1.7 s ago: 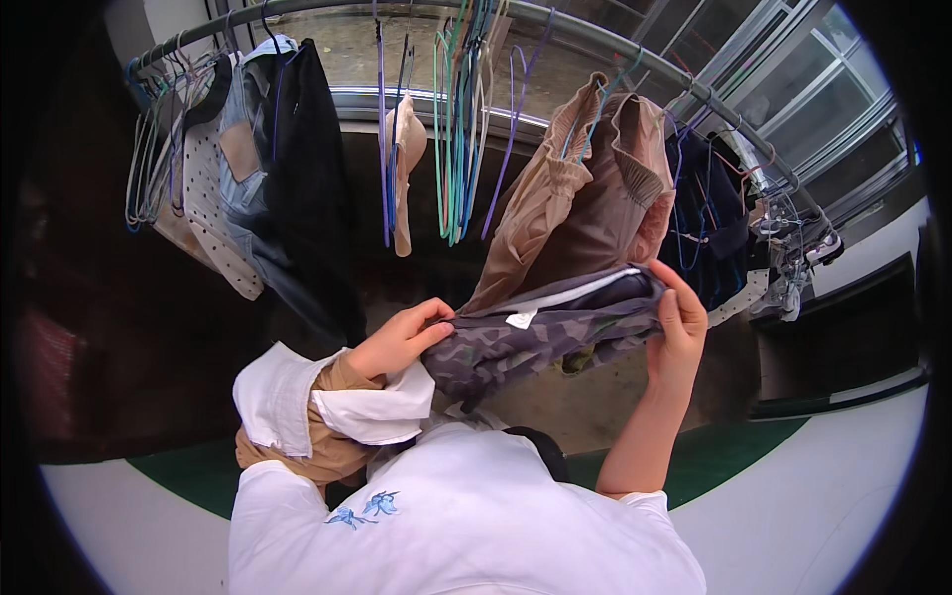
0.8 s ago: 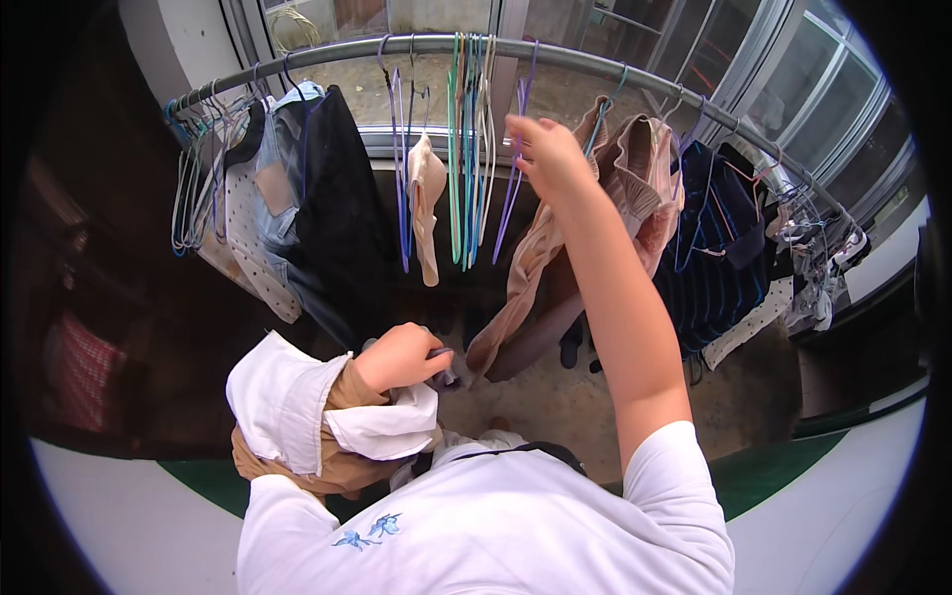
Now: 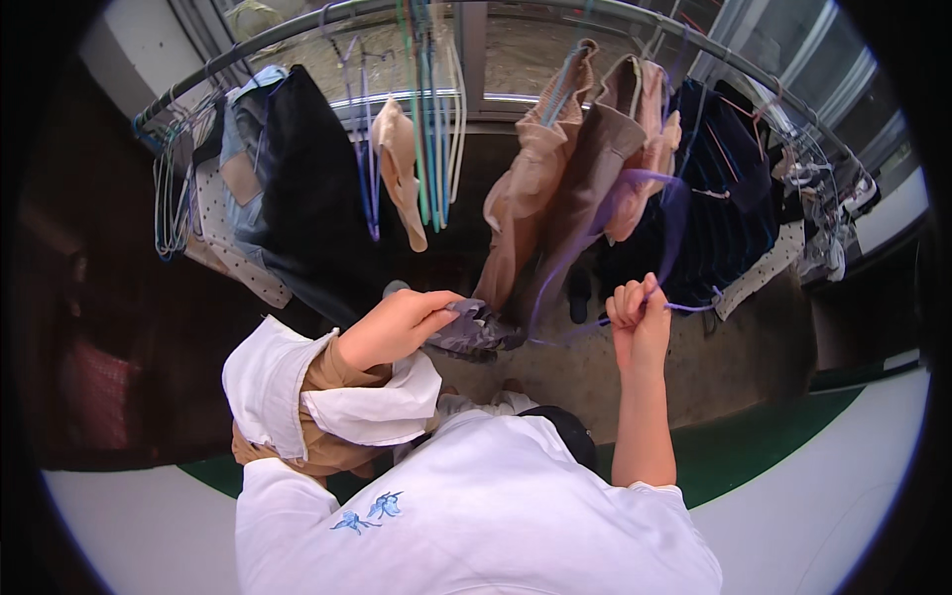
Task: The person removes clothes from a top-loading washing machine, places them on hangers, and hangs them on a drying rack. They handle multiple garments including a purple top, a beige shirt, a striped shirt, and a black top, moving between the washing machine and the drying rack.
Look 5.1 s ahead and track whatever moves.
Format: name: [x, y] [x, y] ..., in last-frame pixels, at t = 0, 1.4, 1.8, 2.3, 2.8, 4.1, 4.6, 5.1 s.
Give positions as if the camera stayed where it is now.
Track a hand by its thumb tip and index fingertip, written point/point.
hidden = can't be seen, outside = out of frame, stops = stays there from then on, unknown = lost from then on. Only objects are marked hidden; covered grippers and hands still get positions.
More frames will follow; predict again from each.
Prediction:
purple camouflage top: [473, 332] [489, 327] [504, 342] [510, 309] [445, 304] [484, 145] [472, 180] [425, 149]
purple hanger: [625, 260] [584, 296] [539, 306] [470, 294] [515, 295] [541, 69] [516, 77] [516, 77]
khaki pants with white pocket lining: [327, 402] [325, 392] [328, 391] [308, 409] [324, 386] [370, 367] [374, 369] [359, 363]
left hand: [453, 317]/[465, 306] [457, 300]/[475, 282] [426, 290]/[444, 277] [366, 299]/[380, 284] [442, 301]/[449, 284] [547, 246]/[545, 177] [485, 302]/[490, 276] [490, 317]/[510, 340]
right hand: [654, 273]/[640, 315] [618, 283]/[628, 305] [632, 278]/[603, 283] [644, 289]/[648, 295] [541, 315]/[543, 295] [556, 36]/[551, 31] [529, 73]/[541, 48] [364, 307]/[353, 293]

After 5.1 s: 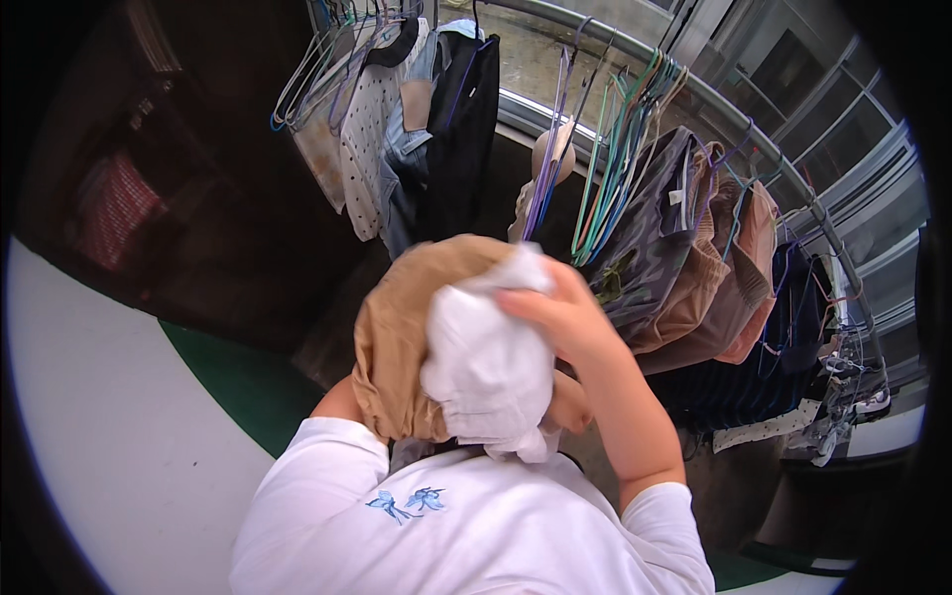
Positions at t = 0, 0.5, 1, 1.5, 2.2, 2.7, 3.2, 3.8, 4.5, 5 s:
khaki pants with white pocket lining: [446, 342] [579, 343] [651, 347] [608, 382] [591, 355] [579, 395] [478, 326] [476, 352] [501, 367] [518, 341]
left hand: [579, 361]/[576, 387] [502, 313]/[522, 297] [507, 349]/[520, 338] [543, 317]/[569, 294] [570, 494]/[609, 495] [585, 366]/[611, 335] [505, 315]/[502, 290] [315, 279]/[307, 241] [475, 371]/[471, 330] [416, 295]/[426, 282]
right hand: [502, 300]/[489, 280] [702, 323]/[685, 293] [783, 380]/[777, 337] [810, 348]/[738, 343] [640, 336]/[628, 297] [602, 355]/[589, 300] [461, 384]/[475, 358] [607, 297]/[592, 294] [540, 304]/[534, 302] [610, 307]/[598, 309]

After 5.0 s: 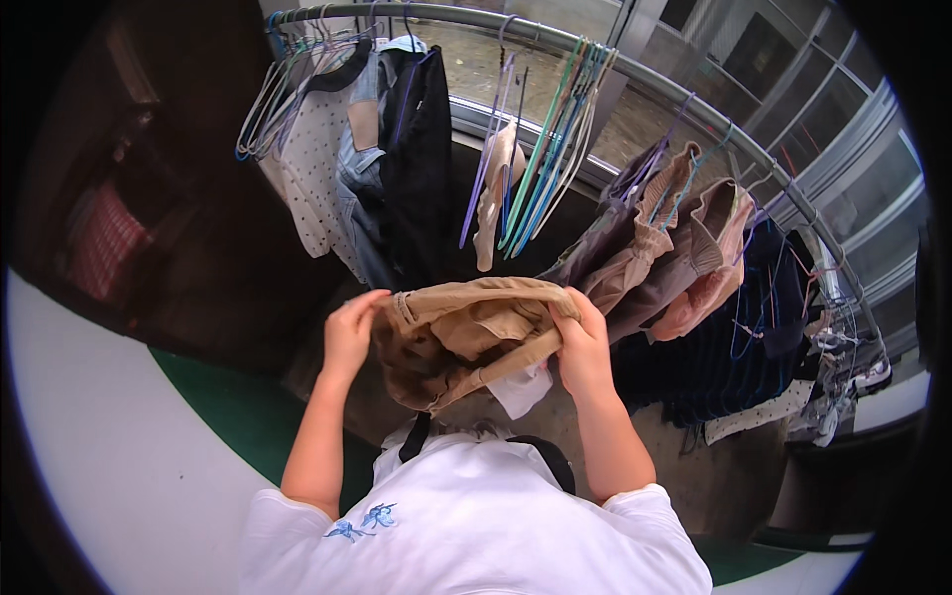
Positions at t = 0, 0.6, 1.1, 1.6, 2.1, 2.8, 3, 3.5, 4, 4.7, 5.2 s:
khaki pants with white pocket lining: [469, 342] [452, 369] [431, 342] [417, 332] [408, 342] [416, 323] [407, 329] [401, 331] [384, 322] [379, 383] [406, 365]
purple hanger: [486, 156] [486, 156] [486, 156] [502, 119] [554, 270] [386, 333] [383, 321] [381, 320] [512, 317] [446, 398] [463, 372]
bunch of green, blue and white hangers: [558, 152] [558, 152] [576, 131] [562, 161] stops
left hand: [374, 306]/[382, 293] [444, 324]/[449, 314] [447, 317]/[452, 310] [424, 283]/[426, 275] [422, 283]/[413, 279] [401, 255]/[411, 250] [402, 258]/[410, 251] [395, 256]/[401, 246] [388, 259]/[390, 252] [413, 324]/[415, 301] [406, 357]/[437, 304]
right hand: [554, 300]/[542, 303] [570, 323]/[578, 307] [524, 128]/[527, 126] [520, 110]/[528, 107] [608, 248]/[587, 239] [457, 290]/[440, 310] [448, 282]/[431, 301] [439, 286]/[425, 305] [425, 300]/[407, 334] [435, 385]/[441, 343] [465, 357]/[462, 329]

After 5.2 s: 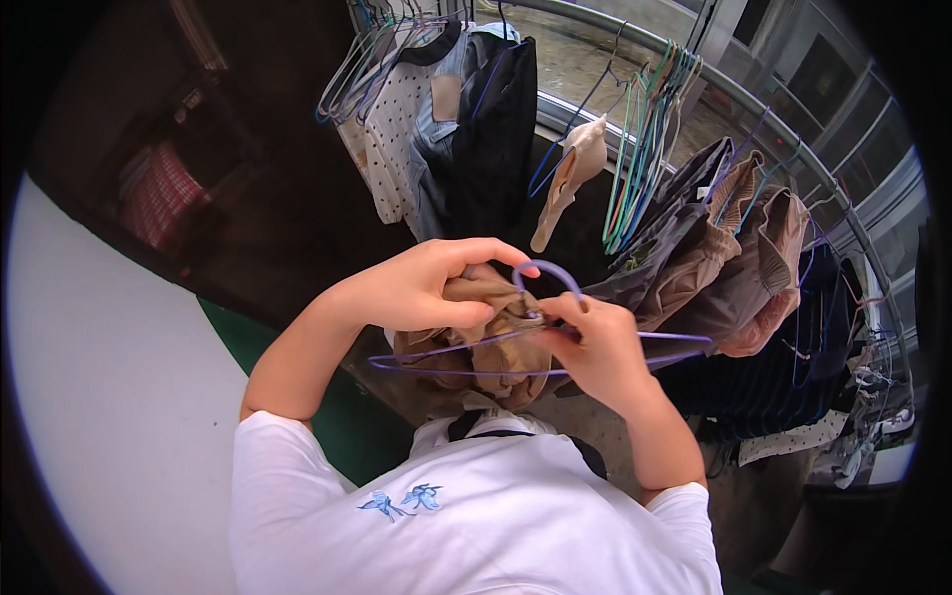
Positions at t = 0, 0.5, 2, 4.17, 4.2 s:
khaki pants with white pocket lining: [483, 335] [539, 321] [526, 312] [460, 326] [462, 326]
purple hanger: [535, 350] [612, 310] [596, 297] [572, 285] [575, 286]
left hand: [487, 325]/[523, 277] [466, 278]/[476, 266] [440, 249]/[436, 240] [390, 352]/[410, 319] [402, 363]/[415, 327]
right hand: [540, 334]/[542, 305] [622, 302]/[623, 281] [588, 363]/[616, 369] [524, 298]/[502, 298] [525, 294]/[503, 296]

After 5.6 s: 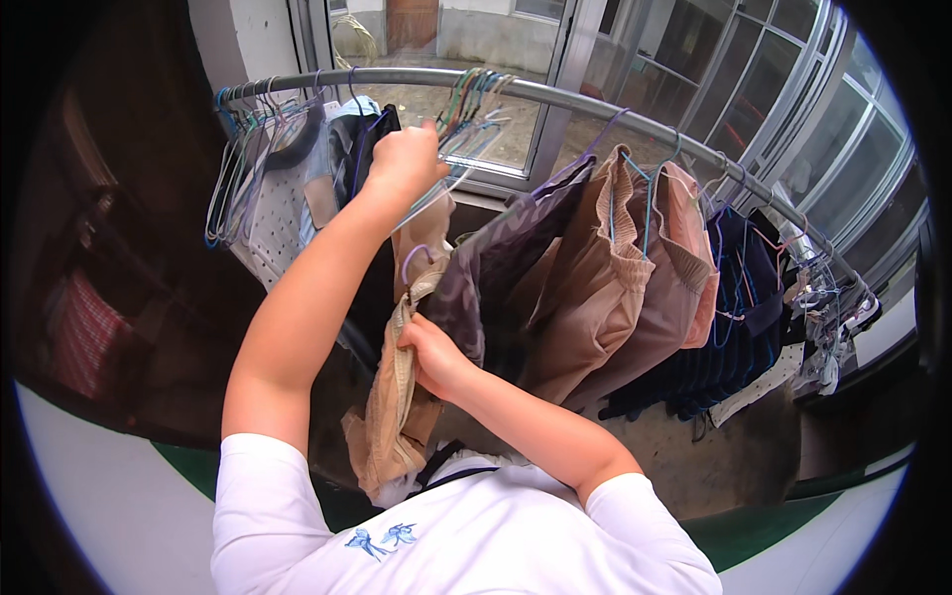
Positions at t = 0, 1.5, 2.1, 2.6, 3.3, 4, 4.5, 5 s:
khaki pants with white pocket lining: [394, 394] [536, 252] hidden hidden hidden hidden hidden hidden
purple hanger: [409, 290] [556, 210] hidden hidden hidden hidden hidden hidden
bunch of green, blue and white hangers: [454, 141] [496, 157] hidden hidden hidden hidden hidden hidden
left hand: [442, 169]/[423, 140] [505, 191]/[484, 128] [757, 463]/[781, 452] [770, 473]/[785, 459] [820, 408]/[823, 404] [849, 335]/[846, 333] [824, 265]/[821, 268] [833, 252]/[833, 250]
right hand: [399, 338]/[391, 325] [568, 294]/[578, 293] [782, 493]/[797, 476] [794, 472]/[804, 487] [846, 417]/[852, 409] [860, 345]/[856, 344] [847, 281]/[846, 283] [843, 266]/[843, 265]

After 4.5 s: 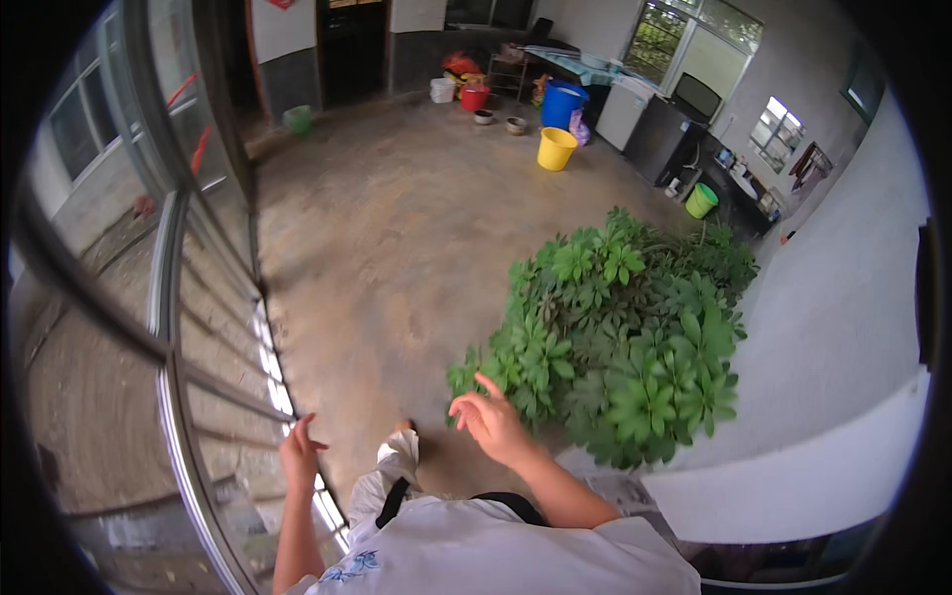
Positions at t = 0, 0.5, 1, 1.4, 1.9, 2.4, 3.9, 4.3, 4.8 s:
beige striped shirt: hidden hidden hidden hidden hidden hidden [653, 151] [654, 148] [668, 128]
left hand: [298, 423]/[312, 417] [460, 202]/[460, 194] [474, 129]/[486, 119] [562, 103]/[563, 94] [603, 108]/[603, 101] [637, 98]/[642, 98] [649, 146]/[649, 148] [651, 145]/[650, 146] [663, 125]/[664, 127]
right hand: [461, 403]/[458, 411] [525, 216]/[524, 214] [536, 126]/[532, 117] [589, 117]/[598, 113] [623, 104]/[623, 99] [658, 109]/[661, 107] [673, 147]/[671, 149] [662, 159]/[664, 163] [669, 156]/[669, 157]

